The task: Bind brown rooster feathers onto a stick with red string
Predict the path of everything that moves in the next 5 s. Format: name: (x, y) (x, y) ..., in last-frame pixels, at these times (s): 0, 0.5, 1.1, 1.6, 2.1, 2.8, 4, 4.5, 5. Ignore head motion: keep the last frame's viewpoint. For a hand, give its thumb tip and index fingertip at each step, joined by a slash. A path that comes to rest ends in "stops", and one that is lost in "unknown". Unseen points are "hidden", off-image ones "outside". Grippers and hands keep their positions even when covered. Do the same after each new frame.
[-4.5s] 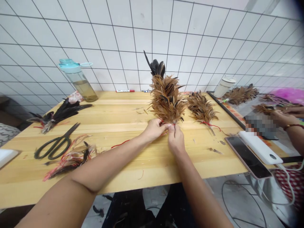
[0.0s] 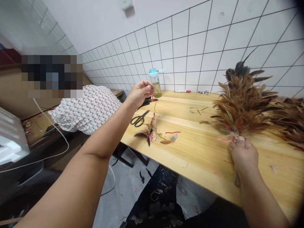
brown feather duster with black tip: hidden hidden (220, 99) (204, 104) (204, 103) (206, 104) (204, 105) (198, 102) (198, 101)
red binding string: (152, 92) (162, 90) (200, 118) (207, 129) (205, 124) (202, 125) (206, 124) (201, 123) (200, 123)
left hand: (152, 86)/(150, 86) (163, 83)/(160, 82) (195, 118)/(196, 118) (206, 129)/(209, 130) (205, 127)/(206, 129) (202, 124)/(201, 125) (200, 124)/(202, 126) (198, 124)/(199, 125) (196, 122)/(197, 125)

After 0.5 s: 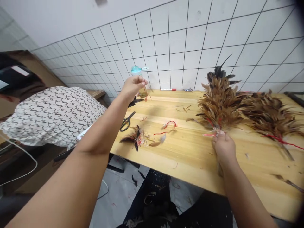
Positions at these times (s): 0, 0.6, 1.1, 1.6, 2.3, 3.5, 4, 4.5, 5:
brown feather duster with black tip: hidden (203, 97) (189, 102) (189, 101) (191, 102) (189, 103) (184, 101) stops
red binding string: (146, 91) (186, 117) (193, 127) (191, 123) (188, 123) (192, 122) (188, 122) stops
left hand: (146, 83)/(143, 82) (181, 117)/(182, 117) (192, 127)/(195, 128) (191, 125)/(192, 127) (188, 123)/(188, 124) (186, 123)/(188, 124) (185, 122)/(186, 124) stops

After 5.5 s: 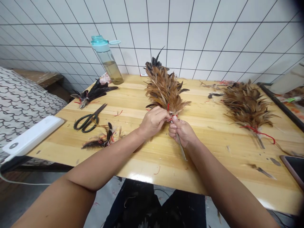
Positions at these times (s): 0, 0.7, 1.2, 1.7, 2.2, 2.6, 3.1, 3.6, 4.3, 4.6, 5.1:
brown feather duster with black tip: (164, 89) (178, 93) (178, 92) (176, 93) (173, 93) (174, 93) (175, 93) (175, 93) (177, 94) (178, 95) (175, 93)
red binding string: (171, 117) (168, 113) (169, 114) (171, 114) (170, 110) (170, 114) (172, 117) (171, 116) (174, 116) stops
left hand: (167, 117)/(169, 121) (155, 107)/(158, 103) (164, 112)/(162, 114) (171, 121)/(171, 115) (167, 115)/(168, 115) (169, 115)/(168, 116) (170, 118)/(169, 118) (167, 116)/(170, 117) (170, 119)/(173, 121) (171, 118)/(173, 119) (170, 119)/(170, 120)
right hand: (171, 113)/(174, 122) (179, 112)/(177, 119) (180, 114)/(176, 119) (178, 113)/(176, 120) stops

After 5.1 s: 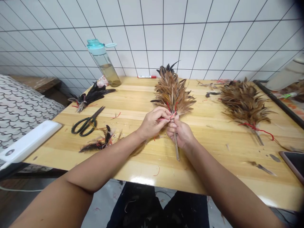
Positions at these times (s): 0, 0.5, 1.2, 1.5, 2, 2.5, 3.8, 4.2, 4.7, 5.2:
brown feather duster with black tip: (171, 94) (171, 97) (178, 92) (181, 87) (177, 80) (173, 84) (169, 92) (171, 92) (172, 91) (179, 87)

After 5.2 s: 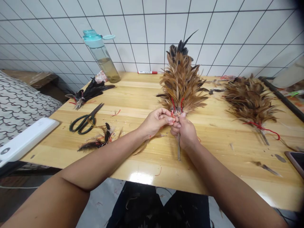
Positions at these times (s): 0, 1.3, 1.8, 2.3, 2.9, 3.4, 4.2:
brown feather duster with black tip: (182, 83) (187, 76) (180, 80) (181, 83) (181, 85) (182, 85) (179, 83)
left hand: (175, 119)/(170, 115) (176, 117)/(169, 115) (175, 125)/(176, 120) (174, 121)/(174, 121) (175, 120)/(174, 119) (175, 119)/(172, 114) (176, 121)/(173, 119)

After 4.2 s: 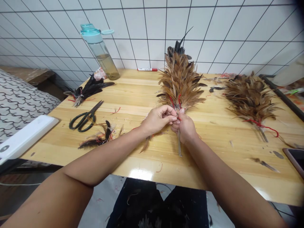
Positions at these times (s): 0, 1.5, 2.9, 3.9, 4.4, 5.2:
brown feather duster with black tip: (181, 80) (174, 84) (176, 88) (182, 81) (183, 69) (186, 58)
red binding string: (177, 117) (170, 112) (172, 115) (172, 115) (172, 113) (172, 112)
left hand: (177, 118)/(175, 116) (169, 111)/(167, 110) (173, 115)/(171, 113) (172, 118)/(173, 114) (169, 117)/(171, 113) (166, 113)/(168, 112)

